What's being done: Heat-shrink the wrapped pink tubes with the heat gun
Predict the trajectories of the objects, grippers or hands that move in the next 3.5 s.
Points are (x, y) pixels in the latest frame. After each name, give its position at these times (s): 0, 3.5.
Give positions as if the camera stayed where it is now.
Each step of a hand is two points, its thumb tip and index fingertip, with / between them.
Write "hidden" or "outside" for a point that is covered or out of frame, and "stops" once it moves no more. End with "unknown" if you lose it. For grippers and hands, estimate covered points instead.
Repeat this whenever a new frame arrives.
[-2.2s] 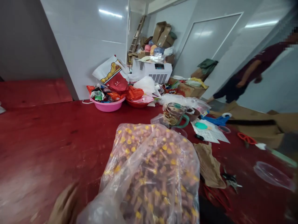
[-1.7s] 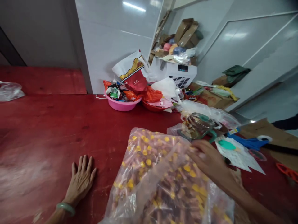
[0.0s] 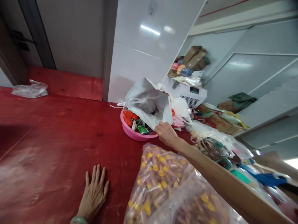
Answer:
white and red KFC tote bag: (148, 105) (169, 115)
left hand: (107, 183)/(106, 169) (101, 187)/(106, 178)
right hand: (159, 132)/(157, 132) (182, 84)/(178, 80)

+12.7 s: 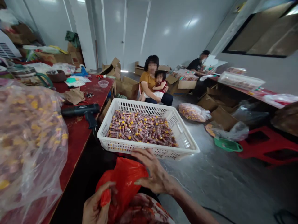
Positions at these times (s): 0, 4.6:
left hand: (109, 196)/(112, 187) (99, 122)/(105, 127)

